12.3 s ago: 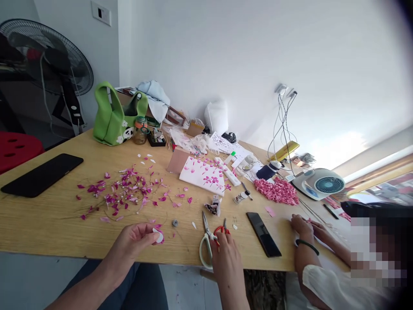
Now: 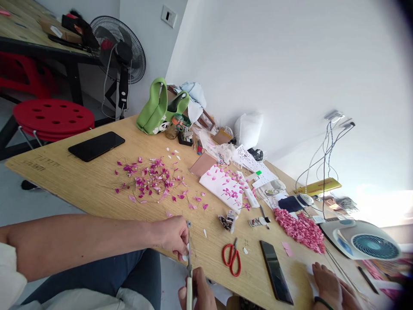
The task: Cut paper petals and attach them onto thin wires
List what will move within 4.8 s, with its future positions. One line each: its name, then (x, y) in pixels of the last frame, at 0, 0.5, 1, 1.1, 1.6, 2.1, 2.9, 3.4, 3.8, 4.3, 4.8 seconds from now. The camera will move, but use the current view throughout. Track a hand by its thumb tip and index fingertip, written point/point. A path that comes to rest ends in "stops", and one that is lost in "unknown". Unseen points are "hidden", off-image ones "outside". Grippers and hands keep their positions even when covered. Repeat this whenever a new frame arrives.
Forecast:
white-handled scissors: hidden hidden (190, 277) (191, 277) (190, 279) (189, 275) (193, 250) (193, 254) (196, 256) (191, 253) (195, 249)
small pink and white paper petal: (185, 257) (186, 257) (187, 261) (187, 261) (189, 265) (187, 262) (176, 243) (176, 246) (180, 245) (174, 246) (176, 246)
left hand: (187, 257)/(186, 260) (185, 256)/(187, 260) (191, 262)/(191, 264) (193, 262)/(192, 266) (197, 266)/(199, 271) (194, 266)/(190, 266) (183, 245)/(178, 250) (185, 251)/(178, 253) (185, 249)/(181, 249) (176, 253)/(174, 251) (178, 244)/(175, 245)

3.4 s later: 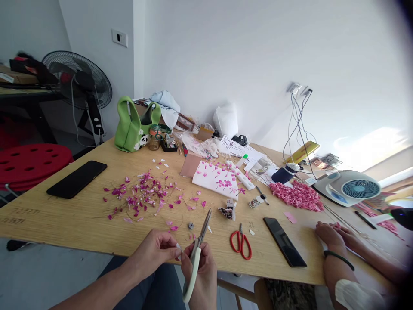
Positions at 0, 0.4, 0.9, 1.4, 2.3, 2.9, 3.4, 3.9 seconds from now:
white-handled scissors: (197, 252) (200, 253) (195, 252) (197, 247) (194, 242) (189, 239) (187, 238) (204, 240)
small pink and white paper petal: (179, 251) (181, 248) (177, 251) (178, 250) (176, 256) (175, 259) (176, 259) (179, 232)
left hand: (187, 252)/(182, 257) (185, 250)/(183, 252) (179, 257)/(178, 255) (179, 247)/(177, 250) (168, 225)/(175, 252) (178, 258)/(179, 256) (177, 258)/(181, 256) (181, 233)/(178, 230)
right hand: (183, 250)/(189, 253) (185, 249)/(192, 250) (179, 251)/(188, 252) (180, 248)/(186, 250) (182, 257)/(189, 248) (182, 256)/(185, 245) (183, 256)/(184, 246) (194, 239)/(194, 246)

